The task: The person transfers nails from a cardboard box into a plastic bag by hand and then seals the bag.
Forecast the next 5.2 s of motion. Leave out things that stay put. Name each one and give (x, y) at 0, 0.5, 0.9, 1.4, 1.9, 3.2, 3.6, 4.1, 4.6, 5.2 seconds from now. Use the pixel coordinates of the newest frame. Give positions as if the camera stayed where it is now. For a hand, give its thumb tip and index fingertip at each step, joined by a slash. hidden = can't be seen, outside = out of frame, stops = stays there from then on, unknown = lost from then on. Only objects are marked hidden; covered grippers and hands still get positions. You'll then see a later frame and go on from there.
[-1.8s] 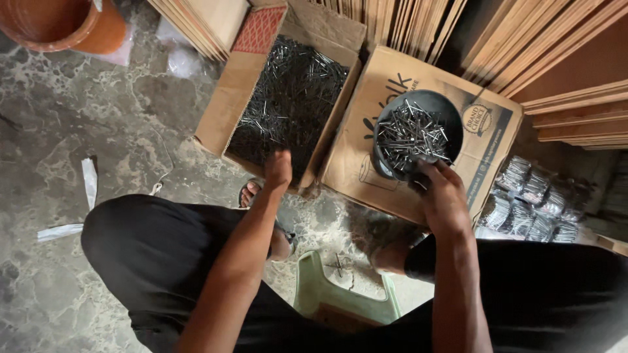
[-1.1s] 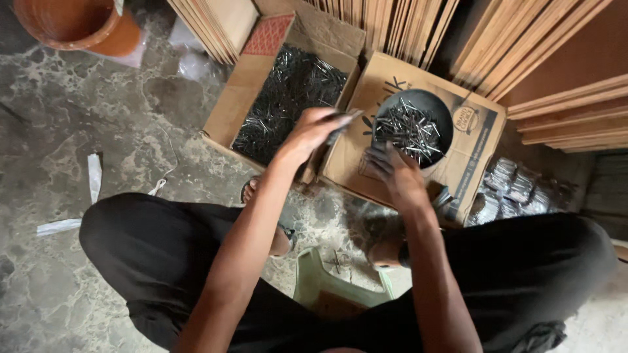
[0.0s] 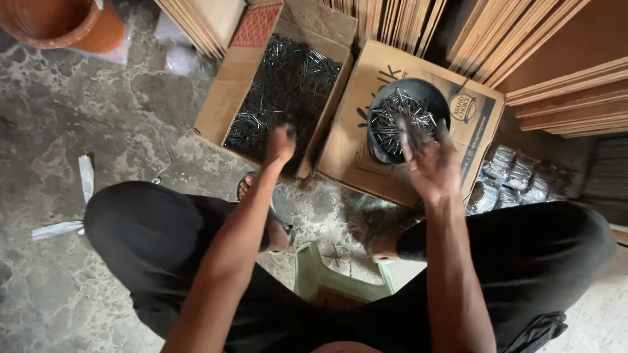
handful of metal nails: hidden hidden hidden (273, 136) (317, 114) (390, 140) (392, 140) (386, 146) (387, 130) (392, 129)
left hand: (296, 133)/(296, 128) (288, 158)/(291, 154) (287, 155)/(289, 160) (278, 137)/(281, 136) (317, 117)/(316, 102) (402, 150)/(398, 140) (396, 149)/(396, 143) (393, 147)/(386, 137) (398, 135)/(394, 124) (403, 135)/(397, 121)
right hand: (444, 121)/(411, 120) (426, 125)/(409, 121) (425, 126)/(408, 121) (447, 136)/(432, 129) (435, 150)/(425, 142) (403, 150)/(404, 143) (400, 150)/(402, 148) (398, 155)/(404, 148) (396, 146)/(395, 141) (395, 155)/(397, 149)

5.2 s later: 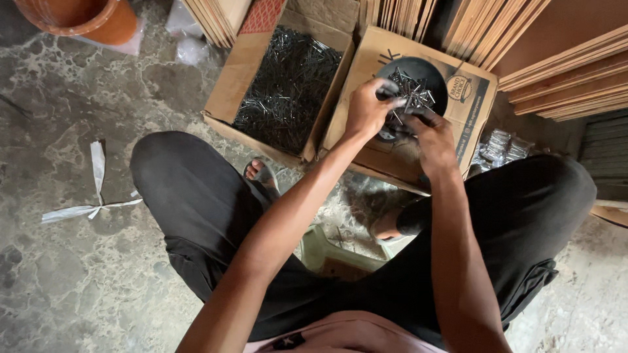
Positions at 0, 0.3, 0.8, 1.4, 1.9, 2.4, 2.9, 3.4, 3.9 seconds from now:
handful of metal nails: hidden hidden hidden hidden hidden (303, 95) (393, 104) (392, 96) (384, 92)
left hand: (405, 101)/(399, 88) (399, 89)/(391, 85) (299, 131)/(298, 127) (296, 147)/(296, 145) (297, 142)/(296, 146) (304, 101)/(306, 97) (397, 107)/(395, 104) (393, 100)/(392, 100) (386, 99)/(386, 99)
right hand: (398, 115)/(400, 110) (403, 115)/(407, 111) (419, 114)/(423, 107) (370, 113)/(369, 106) (379, 108)/(379, 105) (411, 104)/(412, 94) (400, 112)/(397, 110) (402, 121)/(400, 119) (418, 112)/(425, 96)

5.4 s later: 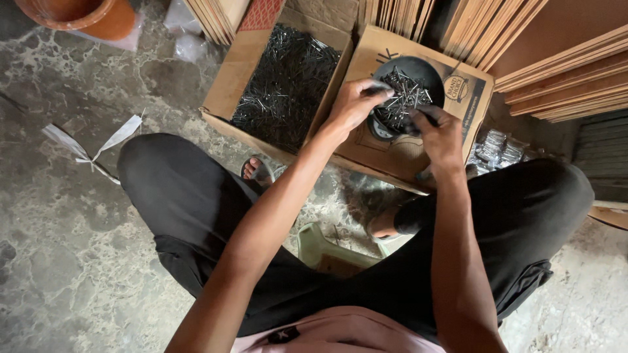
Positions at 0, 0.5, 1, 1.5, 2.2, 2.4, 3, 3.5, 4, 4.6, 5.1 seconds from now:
handful of metal nails: hidden hidden hidden hidden (305, 98) (354, 98) (385, 103) (376, 93) (401, 110) (386, 104) (386, 104)
left hand: (392, 93)/(389, 88) (335, 81)/(333, 79) (282, 134)/(284, 131) (290, 144)/(293, 149) (310, 92)/(305, 90) (357, 94)/(358, 90) (398, 94)/(393, 95) (387, 88)/(381, 87) (407, 121)/(404, 119) (391, 111)/(391, 112) (389, 110)/(387, 110)
right hand: (409, 113)/(409, 111) (414, 108)/(419, 100) (383, 104)/(383, 96) (390, 100)/(390, 94) (389, 110)/(390, 102) (382, 111)/(381, 107) (391, 126)/(391, 124) (420, 100)/(430, 98) (411, 112)/(412, 112) (422, 113)/(424, 117) (414, 112)/(427, 104)

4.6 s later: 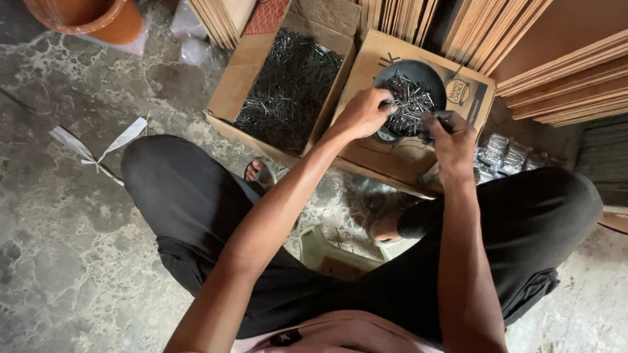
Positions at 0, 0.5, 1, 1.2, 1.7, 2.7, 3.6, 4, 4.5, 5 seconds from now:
handful of metal nails: (390, 105) (389, 106) (397, 115) (394, 112) (393, 99) (399, 104) hidden hidden hidden hidden
left hand: (395, 112)/(394, 113) (392, 111)/(391, 111) (397, 126)/(399, 121) (393, 122)/(395, 119) (398, 106)/(400, 98) (405, 109)/(402, 105) (463, 123)/(463, 108) (548, 171)/(555, 164) (506, 207)/(505, 202) (427, 197)/(441, 187)
right hand: (424, 114)/(426, 117) (417, 113)/(430, 105) (404, 121)/(404, 120) (404, 124)/(405, 123) (422, 116)/(447, 105) (399, 127)/(398, 120) (463, 143)/(460, 133) (469, 192)/(466, 193) (452, 217)/(450, 216) (466, 190)/(475, 190)

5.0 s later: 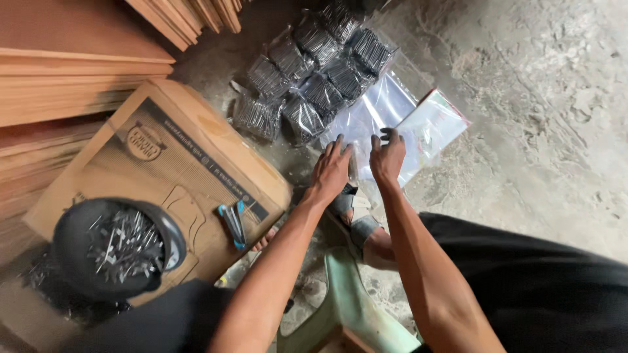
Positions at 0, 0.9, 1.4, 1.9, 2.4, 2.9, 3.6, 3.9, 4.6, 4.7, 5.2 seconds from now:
clear plastic bag: (367, 124) (327, 118) (324, 139) (284, 137) (284, 143) (280, 118) (293, 146) (303, 147) (307, 133) (307, 130) (306, 113)
left hand: (343, 166)/(350, 150) (309, 144)/(311, 142) (304, 142)/(303, 141) (284, 143)/(280, 133) (273, 122)/(273, 112) (267, 103)/(267, 101) (274, 150)/(276, 142) (295, 145)/(295, 135) (293, 134)/(291, 129) (299, 128)/(294, 124) (285, 114)/(287, 110)
right hand: (375, 138)/(383, 132) (344, 139)/(340, 144) (352, 147)/(346, 148) (299, 134)/(287, 124) (300, 123)/(302, 116) (283, 114)/(287, 105) (292, 156)/(295, 139) (298, 144)/(296, 137) (330, 137)/(326, 131) (322, 123)/(323, 121) (324, 99)/(314, 105)

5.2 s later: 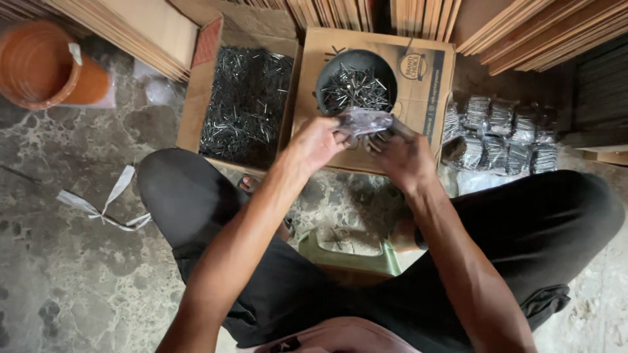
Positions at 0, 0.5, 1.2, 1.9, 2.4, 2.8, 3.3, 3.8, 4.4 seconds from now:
clear plastic bag: (364, 123) (366, 138) (370, 138) (377, 111) (383, 106) (385, 111) (382, 111) (391, 97) (387, 99)
left hand: (343, 117)/(346, 113) (346, 125)/(346, 116) (355, 145)/(357, 114) (350, 131)/(347, 129) (347, 136)/(347, 135) (350, 134)/(342, 130) (338, 128)/(338, 126) (346, 132)/(341, 124) (345, 135)/(345, 131)
right hand: (391, 118)/(378, 120) (386, 125)/(376, 131) (368, 155)/(376, 138) (397, 134)/(412, 129) (398, 139)/(395, 140) (395, 139)/(399, 144) (389, 141)/(392, 145) (388, 143)/(395, 150) (397, 139)/(401, 150)

